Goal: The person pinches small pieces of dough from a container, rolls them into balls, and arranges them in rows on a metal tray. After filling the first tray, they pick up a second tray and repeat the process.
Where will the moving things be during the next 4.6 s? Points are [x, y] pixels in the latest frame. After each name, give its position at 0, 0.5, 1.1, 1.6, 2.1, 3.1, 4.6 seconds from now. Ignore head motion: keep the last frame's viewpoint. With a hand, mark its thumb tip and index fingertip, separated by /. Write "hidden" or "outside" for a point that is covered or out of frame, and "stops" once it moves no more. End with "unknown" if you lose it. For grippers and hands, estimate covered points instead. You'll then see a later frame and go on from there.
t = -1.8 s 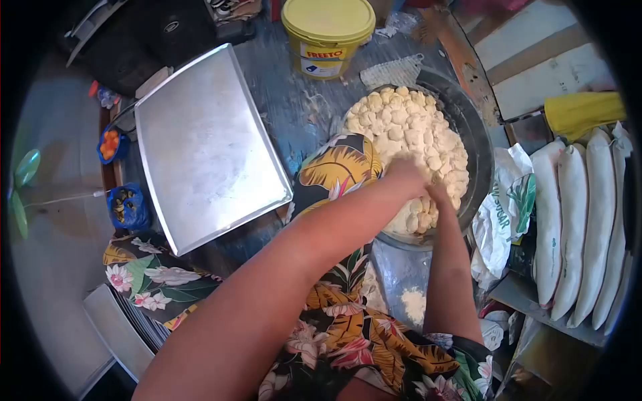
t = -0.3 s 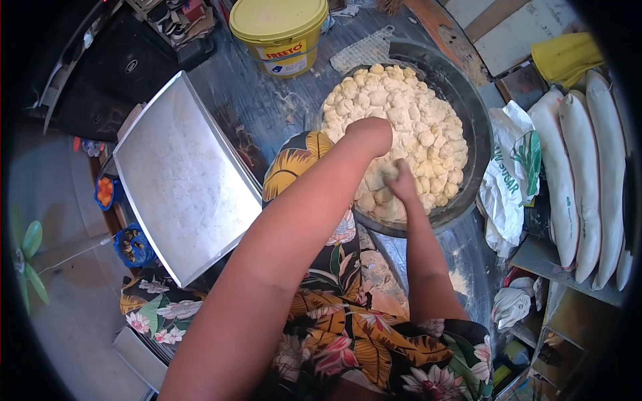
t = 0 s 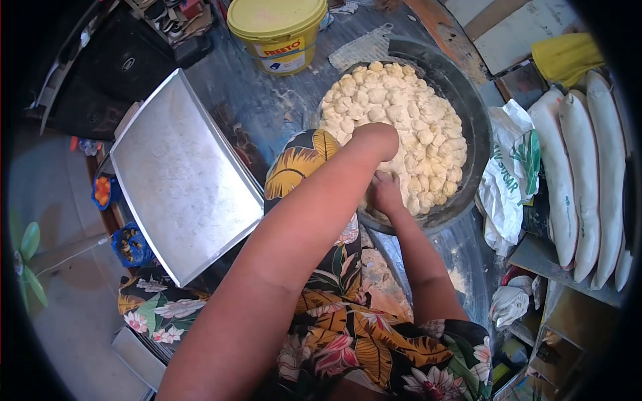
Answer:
left hand: [380, 145]/[382, 145] [383, 147]/[384, 146] [381, 141]/[383, 139] [368, 106]/[367, 102] [372, 111]/[371, 109] [373, 123]/[372, 117] [368, 121]/[368, 120]
right hand: [377, 190]/[374, 173] [386, 172]/[401, 160] [377, 178]/[382, 166] [395, 149]/[396, 138] [390, 127]/[398, 114] [370, 134]/[377, 124] [351, 158]/[358, 144]

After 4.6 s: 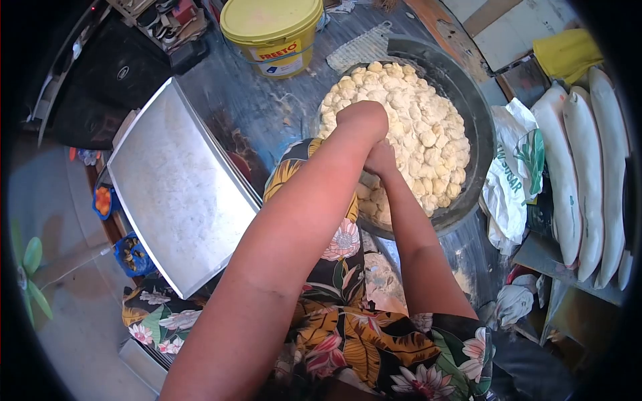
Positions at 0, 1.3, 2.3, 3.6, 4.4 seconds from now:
left hand: [370, 126]/[370, 125] [371, 131]/[373, 131] [376, 138]/[382, 135] [380, 142]/[381, 139] [385, 143]/[380, 135]
right hand: [353, 163]/[359, 148] [389, 190]/[403, 171] [412, 153]/[416, 140] [417, 138]/[438, 134] [357, 175]/[367, 153]

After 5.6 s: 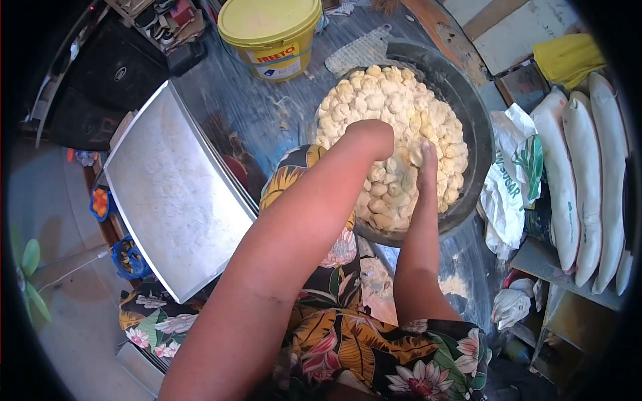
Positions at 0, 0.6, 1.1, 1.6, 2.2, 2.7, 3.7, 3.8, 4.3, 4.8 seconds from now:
right hand: [425, 146]/[422, 142] [404, 157]/[412, 149] [417, 158]/[417, 151] [403, 167]/[414, 153] [403, 160]/[412, 154] [399, 184]/[407, 172] [383, 184]/[394, 176] [395, 166]/[408, 162] [378, 177]/[393, 166] [339, 180]/[351, 159]

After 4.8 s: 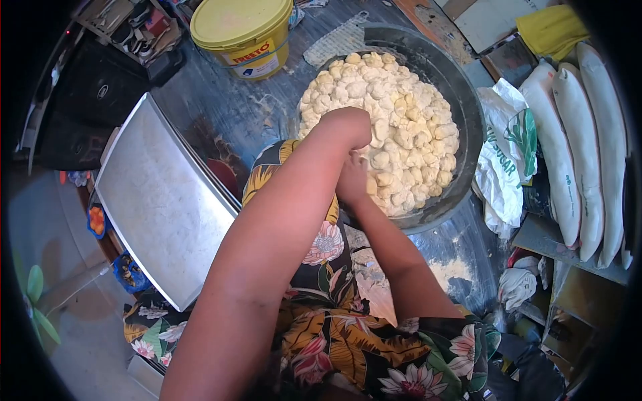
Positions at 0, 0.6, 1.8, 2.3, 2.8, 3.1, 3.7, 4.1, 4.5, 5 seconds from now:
dough ball: hidden hidden hidden hidden hidden hidden [158, 207] [177, 261] stops
dough ball: hidden hidden hidden hidden hidden hidden [136, 144] [131, 205] [133, 195] [133, 195]
left hand: [357, 137]/[356, 133] [364, 137]/[357, 131] [357, 129]/[352, 123] [358, 131]/[357, 127] [354, 131]/[354, 128] [366, 120]/[360, 109] [108, 186]/[129, 154] [157, 194]/[136, 187] [374, 122]/[358, 92] [372, 122]/[360, 112]
right hand: [326, 172]/[336, 149] [331, 173]/[336, 150] [366, 147]/[392, 129] [350, 172]/[372, 142] [362, 170]/[372, 151] [393, 149]/[406, 139] [144, 206]/[131, 163] [273, 95]/[283, 75] [326, 165]/[338, 139] [326, 152]/[344, 136]

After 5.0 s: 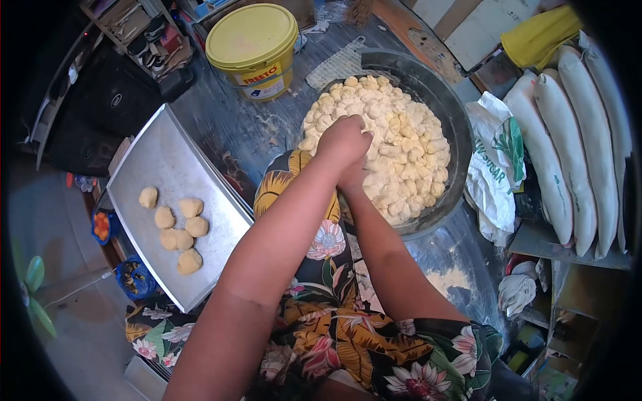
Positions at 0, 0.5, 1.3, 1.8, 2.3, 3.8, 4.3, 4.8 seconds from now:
left hand: [369, 135]/[358, 127] [369, 131]/[359, 127] [372, 134]/[361, 130] [373, 134]/[361, 130] [368, 125]/[349, 116] [378, 176]/[374, 158] [377, 166]/[372, 153] [359, 162]/[361, 144]
right hand: [328, 167]/[344, 153] [328, 161]/[332, 137] [340, 195]/[335, 168] [343, 195]/[341, 173] [376, 160]/[378, 142] [360, 219]/[362, 193] [376, 209]/[378, 192] [381, 190]/[379, 175]

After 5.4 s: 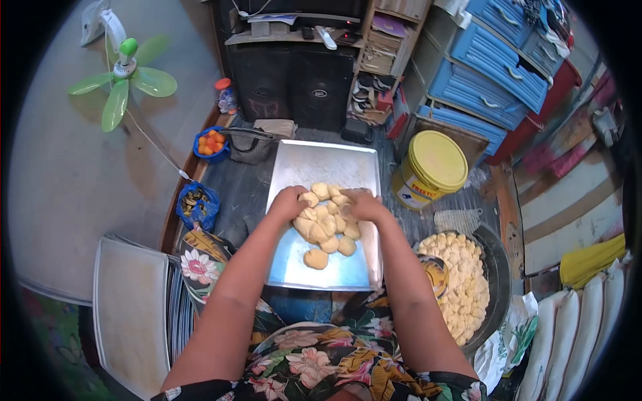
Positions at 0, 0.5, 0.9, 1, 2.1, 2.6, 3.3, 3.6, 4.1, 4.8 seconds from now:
dough ball: [320, 190] [320, 164] [317, 157] [316, 158] hidden [318, 155] stops
dough ball: [308, 199] [303, 175] [298, 150] stops
dough ball: hidden hidden hidden hidden [351, 185] [354, 161] stops
dough ball: hidden hidden hidden hidden [336, 209] [336, 209] [293, 173] stops
dough ball: hidden [335, 208] [335, 208] [335, 208] [335, 208] [335, 208] [318, 173] stops
dough ball: hidden hidden hidden hidden hidden hidden hidden [326, 206] [335, 175] [338, 175]
dough ball: hidden hidden hidden hidden [353, 201] [353, 201] [353, 201] [353, 201] [353, 201] [352, 175]
left hand: [309, 205]/[306, 195] [302, 171]/[301, 169] [299, 153]/[296, 151] [300, 155]/[297, 152] [332, 164]/[333, 155] [335, 169]/[334, 160] [292, 172]/[292, 167] [295, 178]/[299, 172] [323, 187]/[327, 176] [333, 189]/[337, 176]
right hand: [346, 207]/[344, 189] [315, 175]/[314, 166] [314, 159]/[319, 148] [315, 160]/[321, 150] [346, 185]/[348, 178] [351, 166]/[358, 154] [324, 171]/[325, 162] [323, 201]/[323, 188] [337, 176]/[337, 170] [350, 180]/[355, 171]

